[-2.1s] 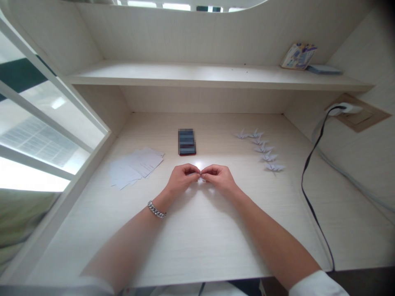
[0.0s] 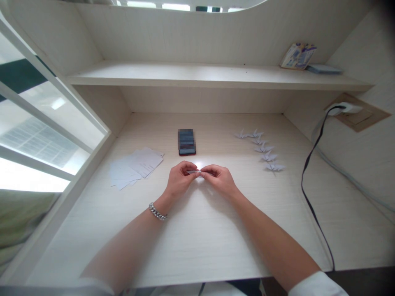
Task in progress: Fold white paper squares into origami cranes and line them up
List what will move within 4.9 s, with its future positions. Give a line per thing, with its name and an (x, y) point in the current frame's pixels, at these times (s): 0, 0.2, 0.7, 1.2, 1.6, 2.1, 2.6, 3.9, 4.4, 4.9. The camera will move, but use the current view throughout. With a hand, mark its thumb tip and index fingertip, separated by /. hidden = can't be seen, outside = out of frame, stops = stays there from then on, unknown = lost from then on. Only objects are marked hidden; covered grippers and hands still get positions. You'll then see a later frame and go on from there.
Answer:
left hand: (201, 174)/(196, 169) (201, 173)/(196, 168) (200, 173)/(196, 169) (197, 171)/(197, 166) (199, 172)/(196, 168) (199, 171)/(196, 168) (199, 172)/(197, 169) (199, 173)/(201, 174) (201, 177)/(202, 179) (195, 177)/(203, 176)
right hand: (202, 174)/(201, 172) (203, 173)/(201, 173) (203, 173)/(200, 172) (204, 173)/(200, 174) (203, 173)/(201, 173) (203, 173)/(201, 173) (203, 174)/(202, 175) (211, 175)/(204, 176) stops

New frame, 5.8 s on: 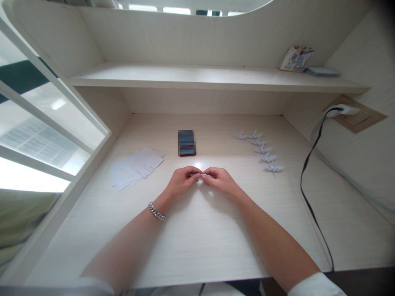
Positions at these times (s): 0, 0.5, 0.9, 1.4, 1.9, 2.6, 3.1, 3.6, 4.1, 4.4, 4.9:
left hand: (200, 175)/(202, 172) (201, 171)/(200, 170) (202, 173)/(201, 174) (202, 171)/(201, 171) (201, 171)/(202, 170) (200, 170)/(200, 169) (199, 170)/(199, 165) (199, 171)/(201, 165) (199, 171)/(202, 164) (199, 171)/(203, 164) (200, 172)/(201, 171)
right hand: (204, 176)/(202, 179) (204, 171)/(201, 170) (204, 170)/(203, 172) (205, 170)/(206, 167) (204, 171)/(205, 172) stops

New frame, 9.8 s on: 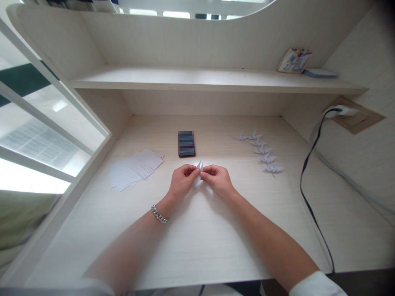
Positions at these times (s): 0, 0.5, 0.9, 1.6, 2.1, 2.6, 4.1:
left hand: (200, 171)/(200, 171) (202, 172)/(201, 174) (203, 172)/(202, 174) (204, 173)/(203, 176) (204, 174)/(203, 177) (205, 175)/(204, 178) (206, 178)/(204, 176)
right hand: (200, 174)/(201, 173) (202, 171)/(201, 170) (203, 169)/(202, 170) (205, 168)/(206, 169) stops

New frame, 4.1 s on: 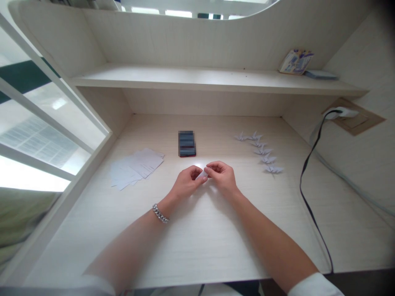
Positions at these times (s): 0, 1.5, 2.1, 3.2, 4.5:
left hand: (207, 177)/(205, 176) (200, 172)/(199, 170) (202, 176)/(201, 173) (201, 175)/(200, 172) (201, 176)/(197, 172)
right hand: (206, 169)/(207, 167) (203, 173)/(204, 168) stops

